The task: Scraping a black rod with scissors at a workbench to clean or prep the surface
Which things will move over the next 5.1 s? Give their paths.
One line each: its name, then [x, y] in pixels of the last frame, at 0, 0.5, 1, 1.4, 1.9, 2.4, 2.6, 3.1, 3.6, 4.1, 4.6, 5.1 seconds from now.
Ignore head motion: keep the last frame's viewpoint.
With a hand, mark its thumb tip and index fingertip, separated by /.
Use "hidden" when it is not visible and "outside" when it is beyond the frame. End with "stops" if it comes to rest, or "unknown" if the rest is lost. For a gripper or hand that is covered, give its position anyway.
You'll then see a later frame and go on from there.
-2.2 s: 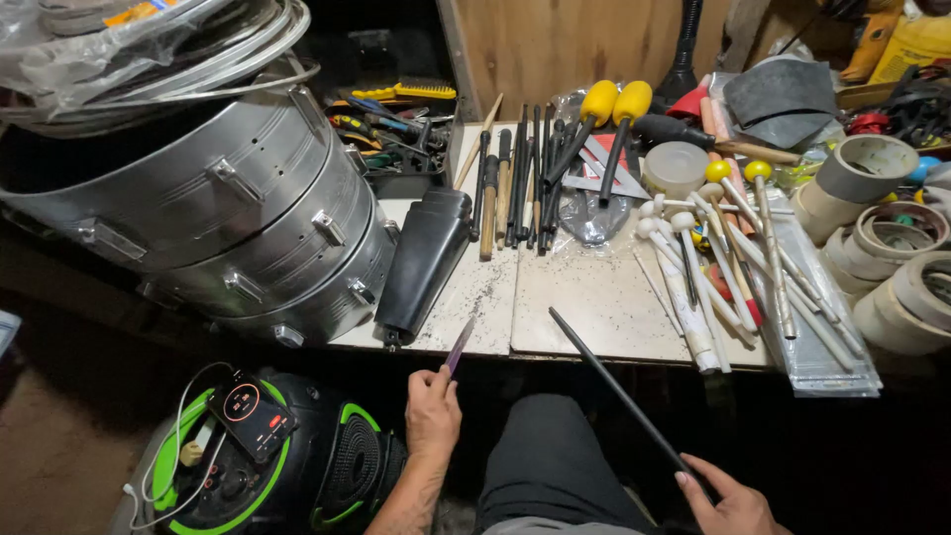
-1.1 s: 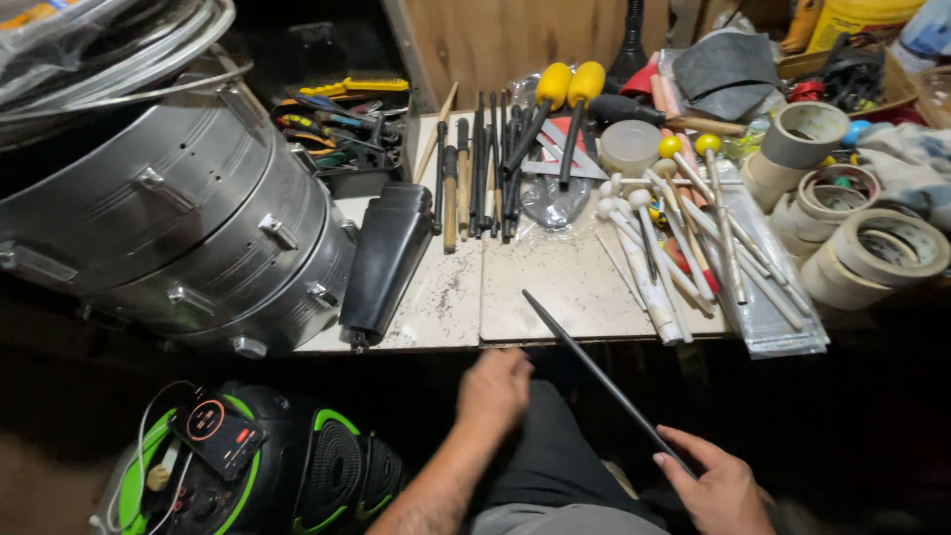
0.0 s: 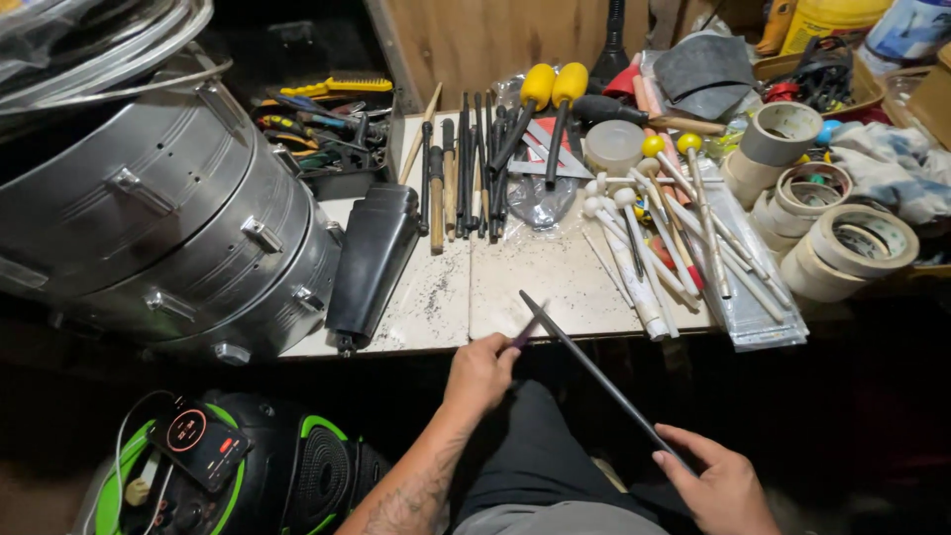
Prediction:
purple scissors blade: [525, 333] [541, 345] [548, 336] [549, 323] [552, 335] [563, 339] [546, 322] [547, 319] [560, 340] [541, 323] [540, 327] [501, 302]
left hand: [516, 351]/[513, 353] [528, 355]/[527, 357] [537, 344]/[537, 350] [539, 334]/[537, 338] [540, 342]/[538, 347] [548, 350]/[547, 352] [536, 335]/[527, 344] [535, 332]/[526, 341] [546, 353]/[542, 355] [528, 338]/[522, 346] [527, 340]/[521, 348] [489, 316]/[484, 323]
right hand: [662, 457]/[661, 430] [666, 454]/[661, 428] [663, 453]/[659, 429] [662, 446]/[656, 426] [666, 440]/[645, 436] [655, 448]/[647, 443] [656, 448]/[644, 448] [654, 439]/[634, 449] [647, 453]/[639, 443] [646, 450]/[632, 455] [651, 448]/[633, 459] [650, 455]/[640, 452]

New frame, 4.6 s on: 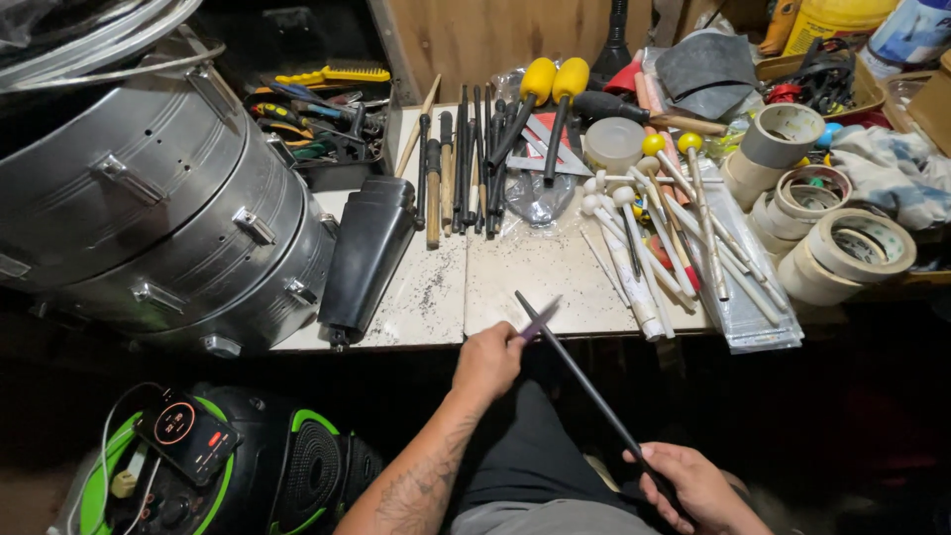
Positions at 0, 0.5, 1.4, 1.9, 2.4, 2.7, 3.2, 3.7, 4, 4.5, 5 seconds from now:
long black rod: [593, 394] [588, 392] [589, 388] [597, 381] [608, 381] [606, 382] stops
purple scissors blade: [535, 325] [496, 300] [469, 296] [500, 331] [498, 314] [521, 323] [592, 371] [547, 343] [544, 341] [519, 320] [539, 330]
left hand: [522, 339]/[515, 346] [484, 314]/[479, 320] [459, 312]/[456, 314] [487, 351]/[488, 347] [486, 345]/[486, 322] [505, 352]/[505, 330] [542, 413]/[566, 377] [517, 383]/[532, 351] [513, 386]/[528, 350] [507, 347]/[503, 321] [521, 347]/[525, 334]
right hand: [643, 448]/[624, 459] [642, 455]/[632, 452] [650, 458]/[648, 431] [664, 451]/[660, 424] [673, 457]/[672, 430] [667, 457]/[666, 430] [660, 456]/[658, 433] stops

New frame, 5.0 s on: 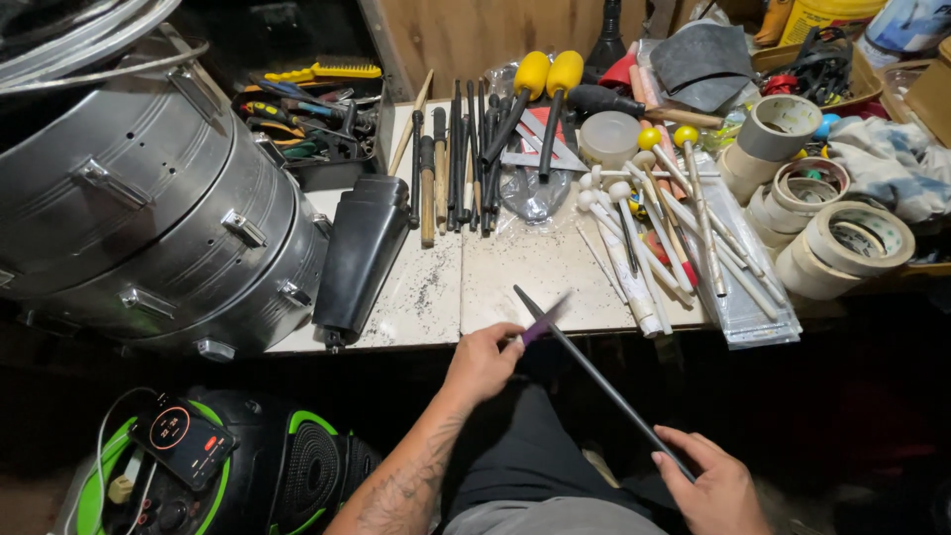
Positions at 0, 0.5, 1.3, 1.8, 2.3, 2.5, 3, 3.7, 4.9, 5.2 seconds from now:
purple scissors blade: [538, 327] [541, 314] [558, 336] [607, 399] [542, 329] [573, 363] [498, 292] [506, 302] [510, 311] [515, 312]
left hand: [520, 344]/[524, 331] [526, 333]/[530, 319] [539, 346]/[547, 336] [575, 410]/[587, 398] [529, 342]/[532, 329] [550, 373]/[558, 362] [481, 317]/[480, 299] [493, 325]/[490, 314] [496, 327]/[494, 322] [497, 329]/[497, 323]
right hand: [659, 456]/[656, 428] [659, 455]/[656, 429] [658, 454]/[654, 428] [654, 453]/[652, 430] [652, 447]/[642, 437] [653, 445]/[635, 444] [647, 460]/[642, 442] [650, 465]/[653, 448] stops

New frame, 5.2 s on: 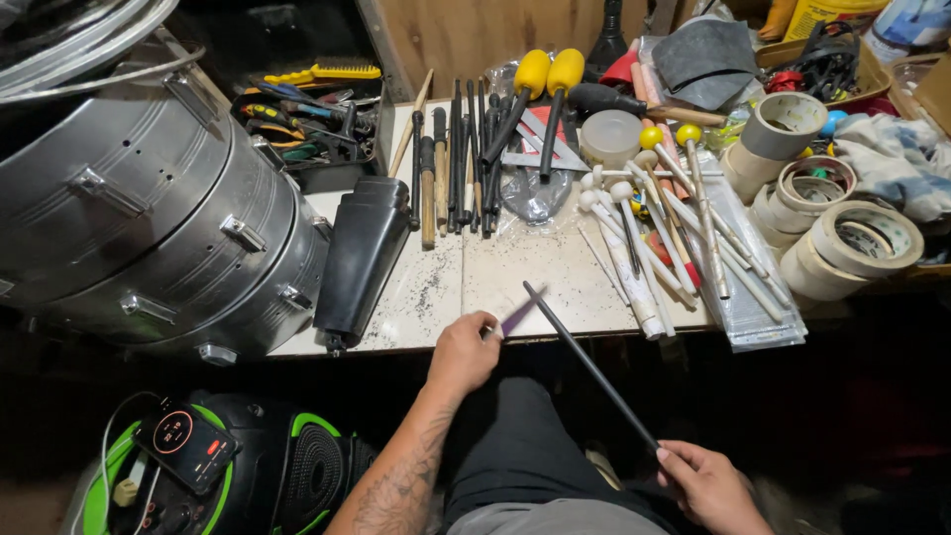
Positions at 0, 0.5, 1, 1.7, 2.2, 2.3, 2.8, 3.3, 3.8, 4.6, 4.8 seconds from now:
long black rod: [600, 379] [604, 380] [604, 380] [601, 368] [606, 364] [608, 368] [605, 375] [601, 368] [595, 355] [608, 388] [606, 388]
purple scissors blade: [516, 317] [516, 320] [530, 329] [612, 383] [518, 275] [520, 253] [483, 241] [495, 257] [547, 287] [523, 277] [515, 276]
left hand: [498, 334]/[498, 328] [501, 335]/[502, 335] [507, 348]/[508, 338] [581, 401]/[584, 393] [555, 291]/[556, 288] [561, 286]/[563, 282] [525, 264]/[532, 255] [536, 282]/[541, 273] [582, 332]/[583, 323] [572, 335]/[573, 319] [571, 335]/[572, 319]
right hand: [662, 452]/[653, 449] [656, 458]/[655, 439] [661, 455]/[655, 449] [641, 431]/[629, 422] [666, 447]/[639, 462] [665, 449]/[638, 463] [673, 464]/[647, 466] [665, 465]/[648, 452] [656, 456]/[640, 439] [648, 458]/[651, 436] [647, 460]/[650, 439]

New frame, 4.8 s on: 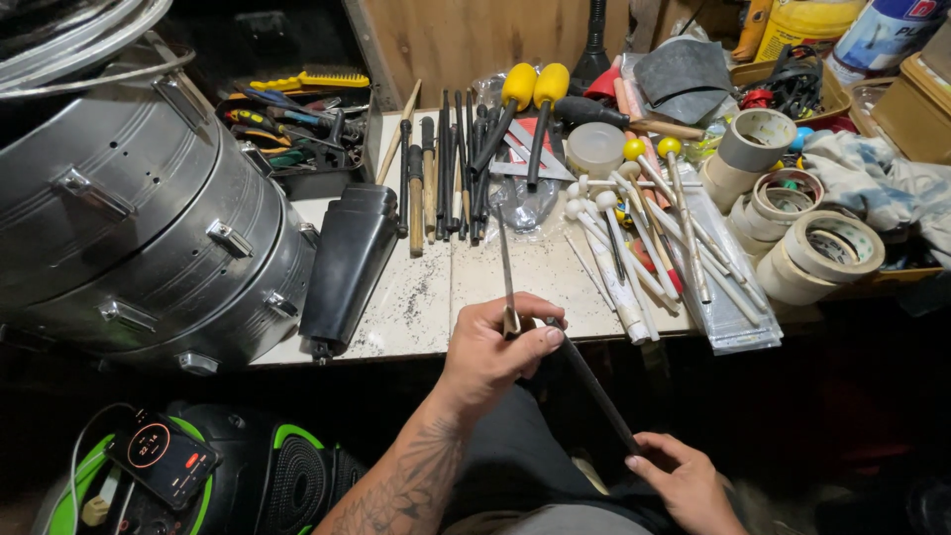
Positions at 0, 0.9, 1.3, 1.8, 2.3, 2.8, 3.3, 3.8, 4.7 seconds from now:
long black rod: [593, 389] [585, 381] [588, 387] [590, 390] [587, 391] [588, 386] [581, 380] [594, 388] [592, 360]
purple scissors blade: [507, 278] [484, 274] [449, 246] [506, 308] [556, 308] [479, 353] [601, 387] [511, 315] [528, 297]
left hand: [562, 335]/[562, 320] [542, 310]/[537, 300] [486, 287]/[479, 268] [503, 331]/[497, 307] [537, 339]/[535, 325] [484, 369]/[475, 357] [566, 418]/[560, 419] [496, 339]/[497, 321] [519, 320]/[513, 299]
right hand: [632, 461]/[634, 441] [630, 465]/[632, 447] [640, 461]/[644, 451] [639, 467]/[641, 434] [638, 469]/[636, 430] [646, 464]/[642, 428] [636, 450]/[631, 427] [645, 456]/[642, 432] [642, 432]/[636, 402]

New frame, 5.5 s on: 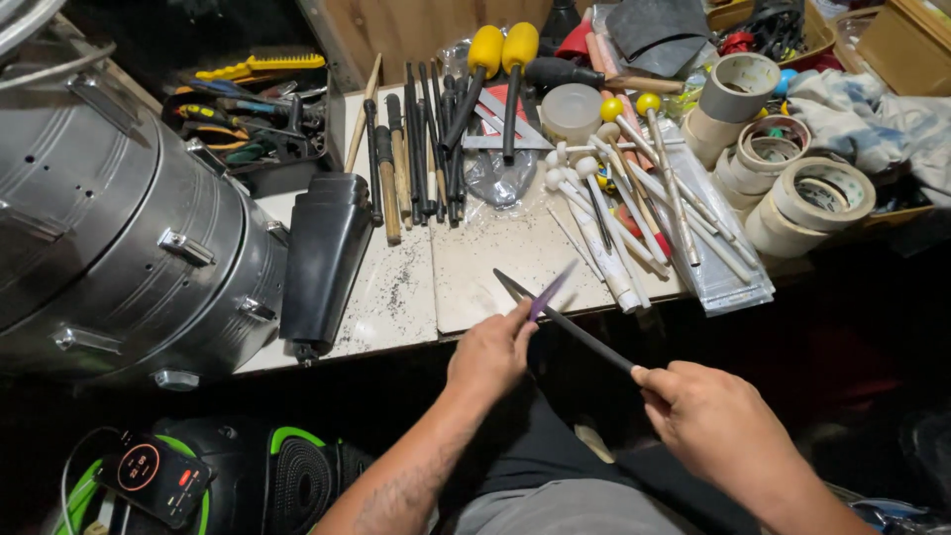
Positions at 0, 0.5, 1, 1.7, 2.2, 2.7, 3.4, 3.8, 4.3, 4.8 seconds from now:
long black rod: [587, 340] [588, 341] [579, 337] [579, 338] [577, 337] [583, 344] [582, 345] [579, 346] [575, 351] [570, 349]
purple scissors blade: [547, 296] [550, 304] [509, 282] [510, 284] [538, 295] [507, 288] [539, 307] [533, 299] [512, 296] [528, 309]
left hand: [535, 327]/[529, 300] [538, 336]/[535, 307] [505, 300]/[502, 280] [503, 301]/[498, 286] [529, 320]/[526, 300] [501, 308]/[495, 286] [533, 335]/[532, 322] [524, 328]/[518, 303] [502, 312]/[493, 331] [521, 331]/[516, 313]
right hand: [647, 405]/[635, 376] [649, 406]/[640, 381] [643, 403]/[634, 378] [644, 396]/[636, 373] [644, 393]/[640, 380] [650, 395]/[647, 379] [650, 394]/[647, 383] [647, 399]/[643, 390] [641, 404]/[638, 393] [636, 402]/[632, 396]

